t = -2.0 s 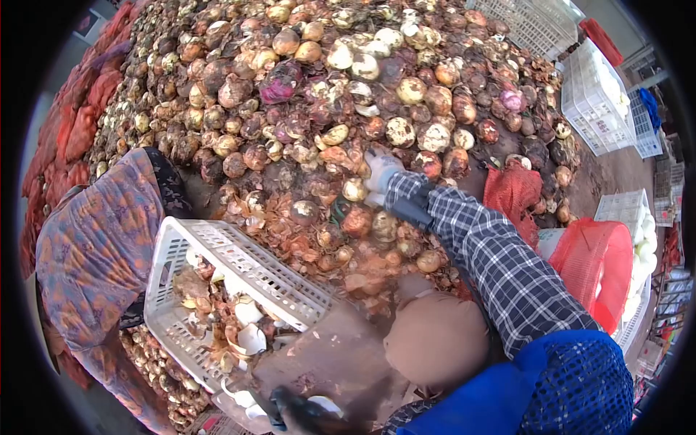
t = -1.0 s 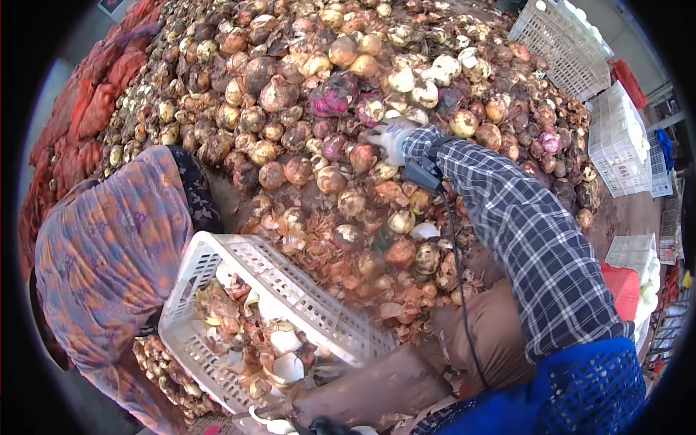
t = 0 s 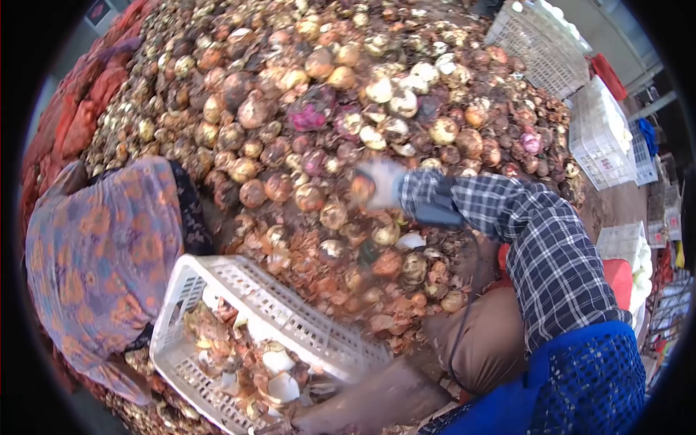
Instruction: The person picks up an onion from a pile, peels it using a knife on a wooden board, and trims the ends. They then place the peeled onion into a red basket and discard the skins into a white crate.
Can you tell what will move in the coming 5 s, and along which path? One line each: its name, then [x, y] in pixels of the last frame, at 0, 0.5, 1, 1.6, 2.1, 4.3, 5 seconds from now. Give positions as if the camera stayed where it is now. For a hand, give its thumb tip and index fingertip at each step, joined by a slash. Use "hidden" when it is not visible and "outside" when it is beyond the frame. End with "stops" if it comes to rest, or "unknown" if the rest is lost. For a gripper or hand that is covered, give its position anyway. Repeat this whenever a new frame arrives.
small reddish onion: [361, 188] [414, 242] [414, 242] [414, 242] hidden hidden hidden
pale yellow onion: [443, 130] [443, 130] [443, 130] [439, 133] [405, 238] [393, 249] hidden
left hand: [320, 425]/[328, 425] [319, 410]/[326, 409] [320, 397]/[325, 395] [323, 388]/[325, 385] [328, 388]/[329, 383] [288, 422]/[291, 422] outside
right hand: [370, 210]/[361, 173] [387, 134]/[407, 124] [406, 165]/[409, 148] [440, 136]/[443, 118] [411, 256]/[407, 225] [249, 207]/[244, 188] [391, 258]/[372, 232]

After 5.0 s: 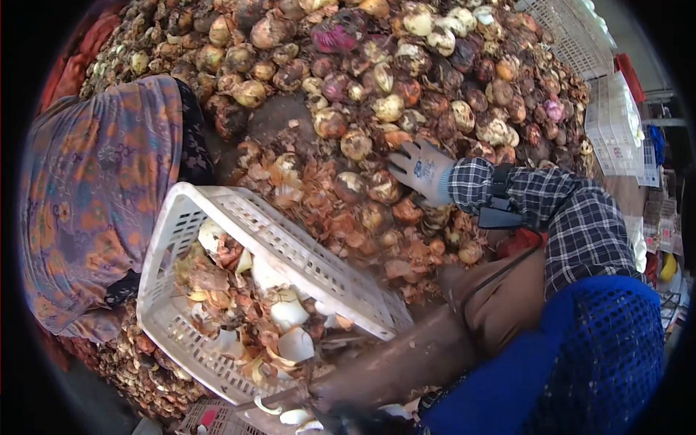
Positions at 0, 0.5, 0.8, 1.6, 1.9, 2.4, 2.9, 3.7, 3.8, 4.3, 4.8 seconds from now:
knife with wooden handle: hidden hidden hidden hidden [283, 350] [255, 149] [252, 149] [252, 141] stops
wooden cutting board: [386, 364] [386, 364] [386, 364] [354, 380] [319, 397] [365, 363] stops
large pinkish-brown onion: [272, 30] [272, 30] [272, 30] [272, 30] [272, 30] [272, 30] [272, 30] [272, 30] [261, 46] [249, 49] [368, 74]
left hand: [341, 412]/[339, 407] [343, 408]/[317, 397] [342, 410]/[325, 398] [347, 406]/[339, 393] [297, 381]/[274, 345] [237, 172]/[233, 144] [236, 168]/[235, 142] [233, 162]/[229, 136] stops
right hand: [420, 197]/[401, 166] [435, 222]/[408, 200] [428, 178]/[410, 152] [424, 354]/[428, 316] [385, 404]/[382, 367] [321, 86]/[324, 57] [272, 33]/[262, 14] [259, 33]/[261, 23] [258, 38]/[262, 26] [264, 69]/[266, 57] [245, 5]/outside

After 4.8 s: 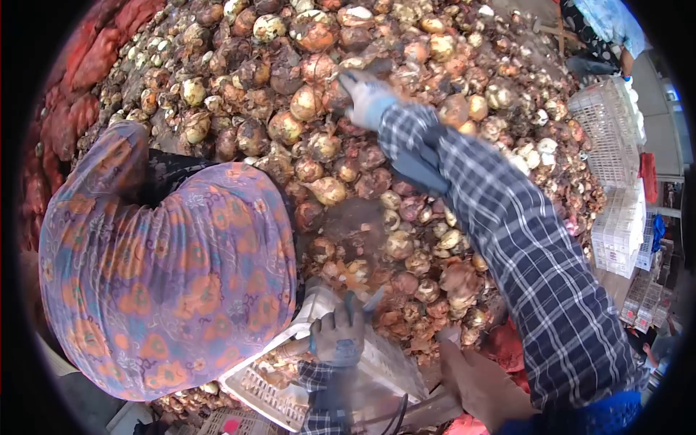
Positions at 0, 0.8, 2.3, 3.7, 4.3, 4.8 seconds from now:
large dark brown onion: [341, 94] [359, 137] hidden hidden hidden hidden
large orange-yellow onion: [307, 102] [307, 102] [309, 114] [429, 232] stops
right hand: [355, 114]/[348, 79] [347, 170]/[349, 148] [311, 123]/[309, 95] [466, 282]/[453, 252] [394, 129]/[382, 99] [387, 141]/[366, 126]

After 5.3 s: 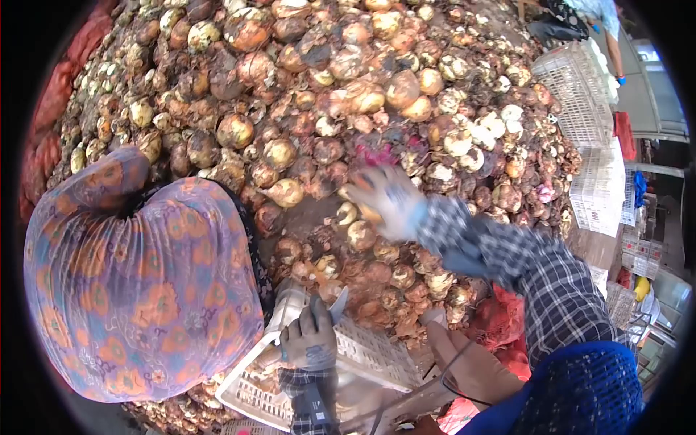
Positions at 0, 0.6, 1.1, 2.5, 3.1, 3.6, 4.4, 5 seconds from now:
golden flaky onion: [372, 204] [432, 262] hidden hidden hidden hidden hidden hidden
round brown-orange onion: [402, 89] [402, 89] [402, 89] [402, 89] [401, 88] [414, 280] hidden hidden
smooth golden onion: [418, 108] [418, 108] [418, 108] [418, 108] [418, 108] [418, 108] [413, 110] [415, 253]
right hand: [380, 222]/[355, 184] [404, 307]/[383, 284] [360, 114]/[373, 87] [411, 331]/[398, 317] [386, 98]/[404, 72] [416, 289]/[405, 258] [416, 121]/[404, 102] [415, 326]/[397, 303]

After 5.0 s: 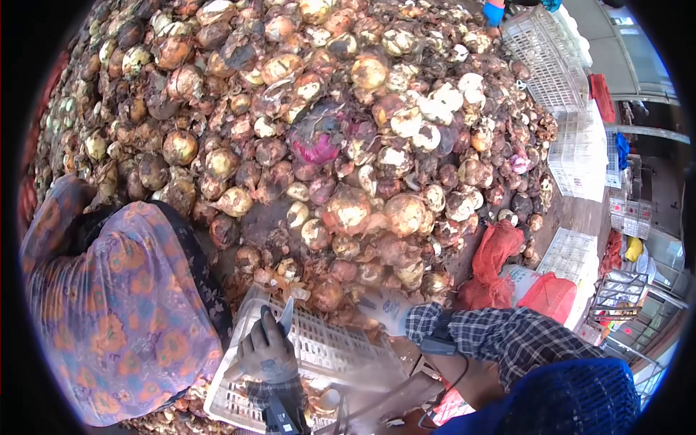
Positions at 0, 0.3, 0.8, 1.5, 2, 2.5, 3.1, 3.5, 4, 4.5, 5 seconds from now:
smooth golden onion: [375, 249] [382, 310] [382, 310] [382, 310] [382, 310] [382, 310] [382, 310] [382, 310] hidden hidden hidden
dark reddish-brown onion: hidden hidden hidden hidden [356, 128] [352, 158] [346, 269] [346, 322] stops
right hand: [385, 323]/[363, 301] [364, 261]/[364, 253] [384, 111]/[382, 96] [388, 99]/[393, 94] [354, 145]/[363, 105] [358, 181]/[353, 137] [361, 282]/[335, 245] [231, 224]/[214, 199] [185, 207]/[165, 186] [181, 214]/[157, 200] [203, 240]/[193, 220]

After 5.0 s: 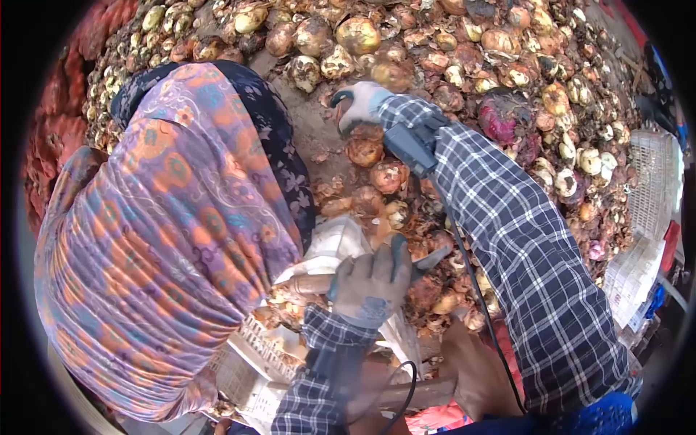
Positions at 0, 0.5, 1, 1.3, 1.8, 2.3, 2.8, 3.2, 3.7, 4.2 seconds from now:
knife with wooden handle: [428, 261] [427, 257] [422, 257] [420, 256] [422, 257] [422, 259] [422, 260] [422, 261] [421, 262] [414, 249]
pointed yellow onion: hidden [408, 143] [408, 143] [408, 143] [408, 143] [408, 143] [477, 253] [487, 246] [487, 246] hidden
red-orange onion: [388, 175] [388, 175] [388, 175] [388, 175] [388, 175] [388, 175] [388, 175] [388, 175] [386, 179] [487, 296]
right hand: [344, 128]/[338, 104] [445, 254]/[436, 216] [446, 285]/[439, 260] [429, 250]/[440, 226] [428, 210]/[429, 211] [415, 191]/[424, 185] [504, 280]/[504, 276] [515, 279]/[520, 265] [382, 192]/[391, 157] [506, 297]/[505, 286]

